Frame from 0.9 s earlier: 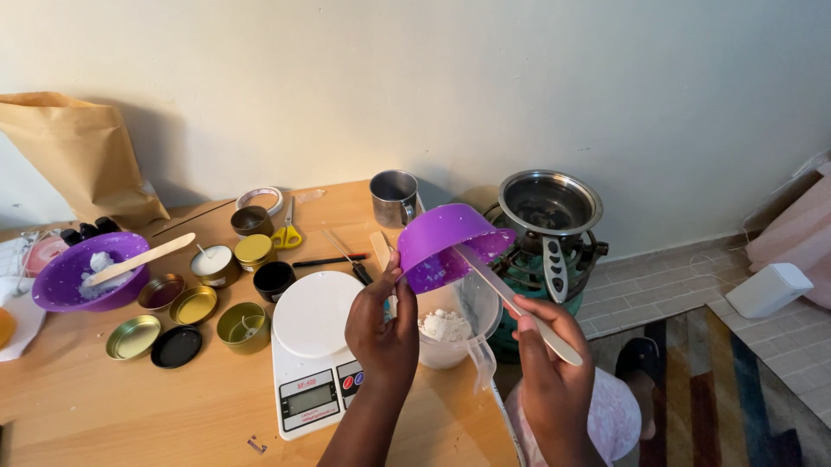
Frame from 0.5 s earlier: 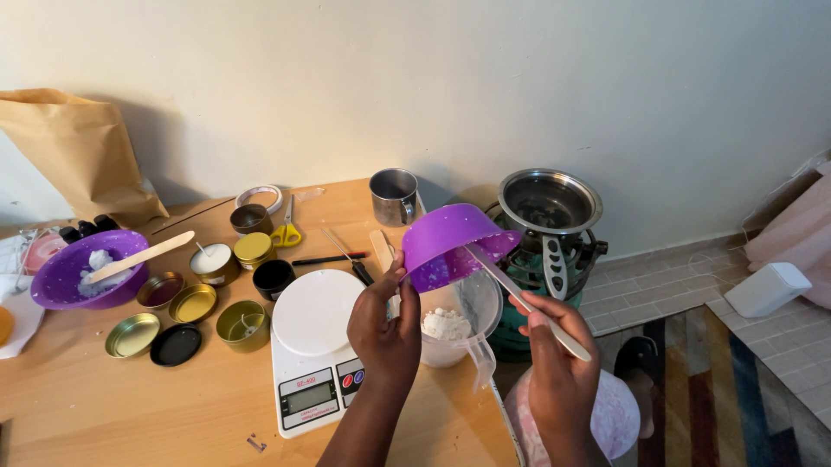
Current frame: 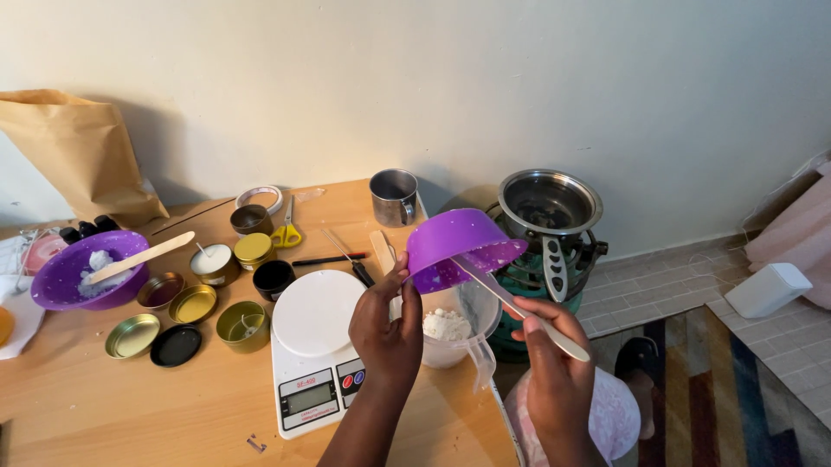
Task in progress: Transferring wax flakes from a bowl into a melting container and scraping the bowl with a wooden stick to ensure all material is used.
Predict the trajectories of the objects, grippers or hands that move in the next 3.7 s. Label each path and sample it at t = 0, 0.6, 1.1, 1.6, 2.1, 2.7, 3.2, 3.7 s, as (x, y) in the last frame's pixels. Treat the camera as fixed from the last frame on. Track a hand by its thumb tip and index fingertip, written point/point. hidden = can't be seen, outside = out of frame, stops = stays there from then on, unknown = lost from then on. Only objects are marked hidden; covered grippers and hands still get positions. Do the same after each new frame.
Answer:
flat wooden stick: (519, 306) (507, 315) (511, 321) (523, 314) (524, 306) (526, 309) (483, 323) (487, 325)
right hand: (531, 321)/(517, 305) (520, 329)/(507, 313) (530, 330)/(518, 320) (535, 334)/(527, 318) (537, 327)/(528, 310) (540, 339)/(533, 306) (496, 351)/(486, 327) (505, 351)/(485, 337)

